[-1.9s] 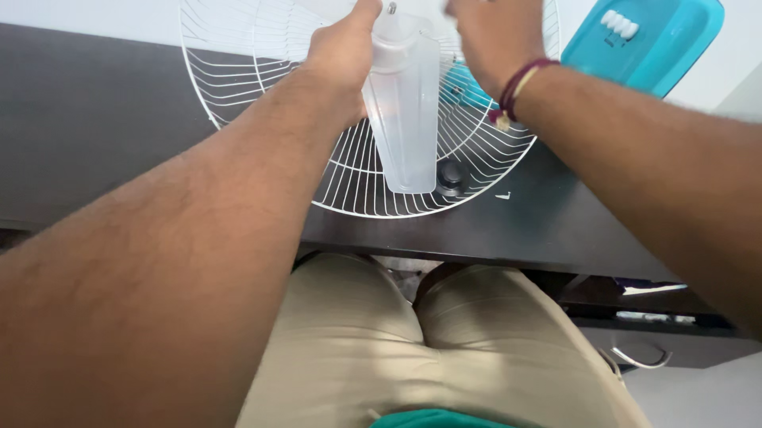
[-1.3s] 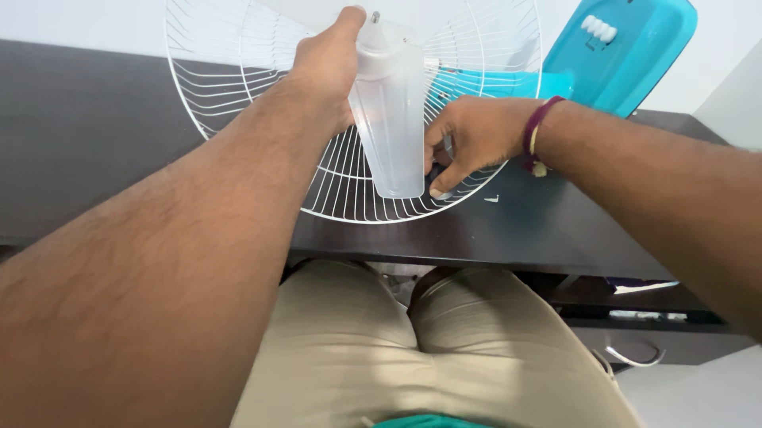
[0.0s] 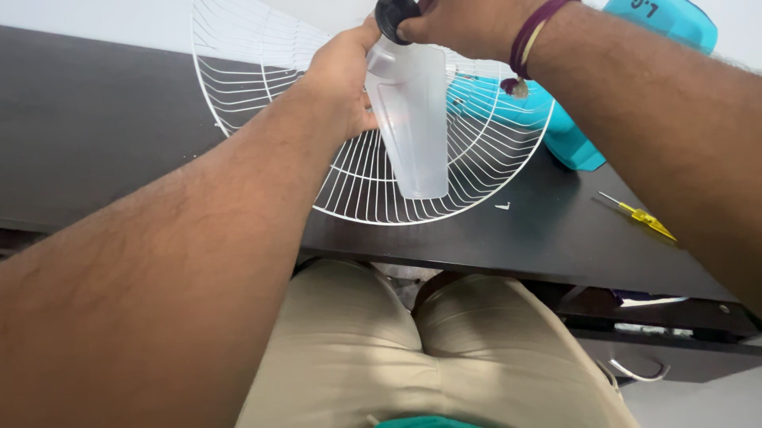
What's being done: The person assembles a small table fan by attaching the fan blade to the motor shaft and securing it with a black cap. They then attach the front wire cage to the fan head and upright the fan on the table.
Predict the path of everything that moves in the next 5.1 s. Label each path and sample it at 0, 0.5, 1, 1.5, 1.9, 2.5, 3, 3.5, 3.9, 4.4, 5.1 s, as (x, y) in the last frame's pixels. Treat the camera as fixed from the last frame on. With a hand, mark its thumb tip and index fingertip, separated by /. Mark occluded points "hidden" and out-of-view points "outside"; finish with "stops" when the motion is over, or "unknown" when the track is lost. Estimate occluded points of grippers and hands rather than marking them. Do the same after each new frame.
left hand: (378, 12)/(395, 33) (374, 8)/(391, 42) outside/(390, 42) outside/(396, 33) (370, 0)/(395, 38) (373, 7)/(394, 37) (368, 9)/(381, 47) (372, 3)/(382, 46) (370, 6)/(388, 46) (374, 6)/(385, 46) (379, 4)/(405, 41)
right hand: (403, 31)/(415, 17) (397, 29)/(415, 15) (408, 35)/(430, 26) (397, 25)/(419, 33) (422, 26)/(430, 28) (400, 28)/(417, 20) (412, 23)/(418, 22) (408, 27)/(426, 32) (410, 21)/(423, 25) (415, 16)/(425, 15) (404, 30)/(422, 8)

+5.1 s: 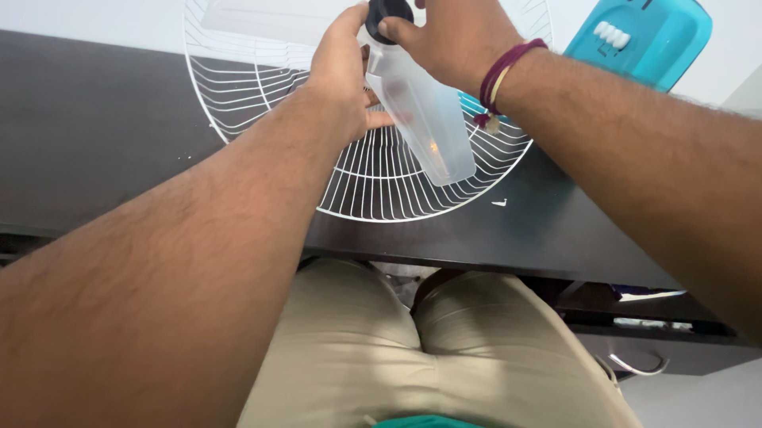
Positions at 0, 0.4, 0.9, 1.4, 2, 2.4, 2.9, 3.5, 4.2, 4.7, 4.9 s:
left hand: (362, 4)/(391, 40) (360, 15)/(385, 46) (358, 9)/(382, 46) (354, 9)/(374, 47) (354, 10)/(374, 48) (354, 12)/(369, 50) (357, 11)/(370, 47) (355, 7)/(383, 43) (356, 12)/(381, 42) stops
right hand: (389, 29)/(407, 7) (382, 28)/(403, 2) (388, 32)/(401, 3) (391, 44)/(391, 3) (389, 44)/(411, 26) (387, 48)/(403, 16) (383, 50)/(396, 10) (381, 28)/(400, 11) (373, 22)/(392, 2) (392, 30)/(393, 14) (383, 35)/(389, 11)

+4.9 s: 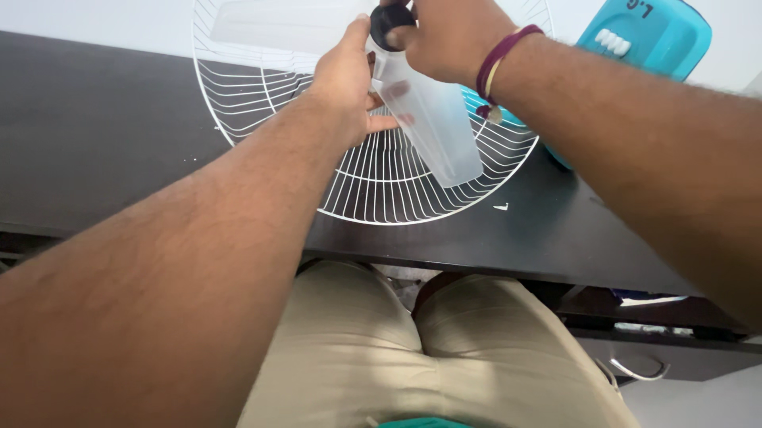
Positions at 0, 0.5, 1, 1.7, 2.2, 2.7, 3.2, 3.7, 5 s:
right hand: (392, 38)/(399, 14) (393, 33)/(397, 19) (388, 29)/(405, 19) (391, 32)/(401, 20) (382, 23)/(407, 17) (378, 23)/(395, 5) (382, 31)/(394, 10) stops

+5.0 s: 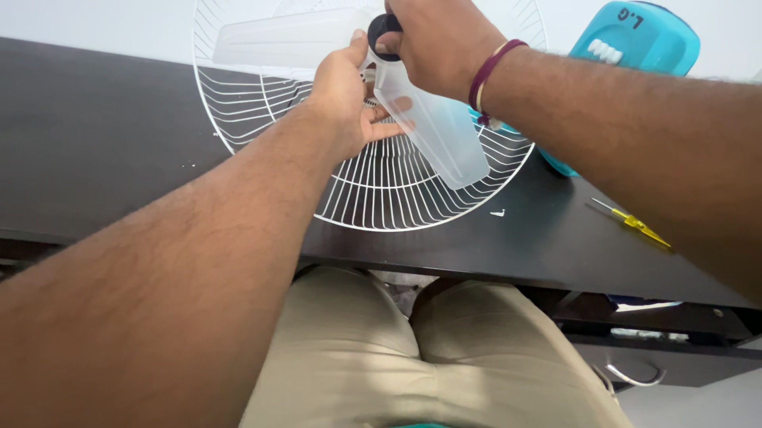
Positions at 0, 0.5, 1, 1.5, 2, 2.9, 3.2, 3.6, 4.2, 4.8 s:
translucent three-wing fan blade: (387, 55) (387, 59) (388, 54) (384, 55) (397, 59) (406, 65) (413, 63) (415, 58) (413, 65) (420, 63)
black round cap: (387, 37) (388, 37) (388, 34) (386, 37) (398, 41) (395, 40) (399, 36) (401, 31) (406, 35) hidden
left hand: (357, 33)/(383, 58) (355, 36)/(378, 52) (352, 38)/(376, 51) (355, 36)/(379, 53) (346, 50)/(349, 88) (407, 43)/(383, 28) (411, 40)/(386, 33) (413, 35)/(387, 27) (414, 37)/(384, 42) (417, 24)/(388, 43)
right hand: (384, 40)/(396, 22) (381, 46)/(408, 24) (378, 36)/(392, 27) (384, 41)/(395, 29) (419, 67)/(441, 40) (435, 108)/(457, 97) (434, 107)/(457, 98) (430, 109)/(460, 83) (429, 117)/(466, 81) (426, 115)/(472, 79)

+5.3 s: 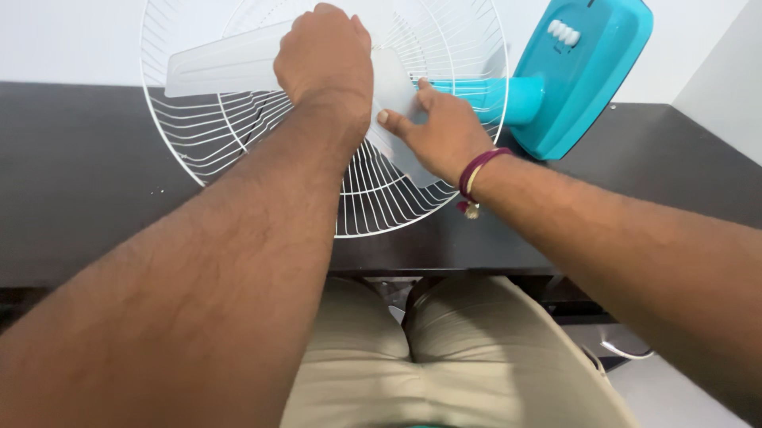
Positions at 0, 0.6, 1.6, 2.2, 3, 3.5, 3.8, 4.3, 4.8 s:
translucent three-wing fan blade: (341, 59) (346, 42) (346, 42) (346, 42) (346, 42) (347, 60) (351, 56) (348, 43) (348, 43)
left hand: (357, 18)/(333, 36) (332, 60)/(297, 73) (191, 84)/(157, 70) (201, 142)/(129, 142) (230, 92)/(189, 107) (287, 91)/(263, 82) (338, 128)/(325, 125) (197, 124)/(148, 127) (245, 108)/(231, 111)
right hand: (379, 114)/(420, 110) (482, 82)/(512, 64) (582, 53)/(617, 48) (545, 90)/(655, 44) (467, 87)/(501, 63) (415, 153)/(415, 138) (393, 185)/(391, 176) (544, 82)/(583, 24) (593, 54)/outside

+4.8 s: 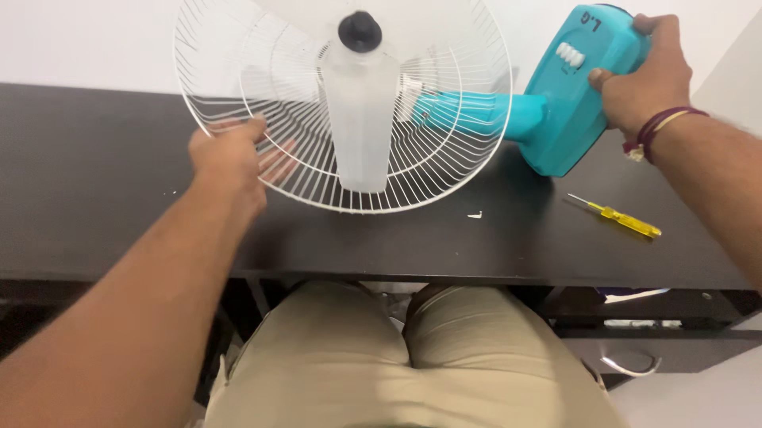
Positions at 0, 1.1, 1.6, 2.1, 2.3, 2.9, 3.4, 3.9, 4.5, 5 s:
turquoise table fan with white wire cage: (405, 101) (405, 21) (393, 40) (428, 16) (430, 33) (467, 25) (485, 37) (493, 39) (496, 20) (486, 16)
left hand: (260, 121)/(247, 123) outside unknown
right hand: (596, 81)/(637, 29) (514, 139)/(556, 104) (520, 128)/(549, 129) (526, 155)/(544, 160) (508, 185)/(522, 174) (457, 78)/(481, 54) (434, 98)/(462, 64) (494, 112)/(531, 93) (509, 120)/(529, 119) outside

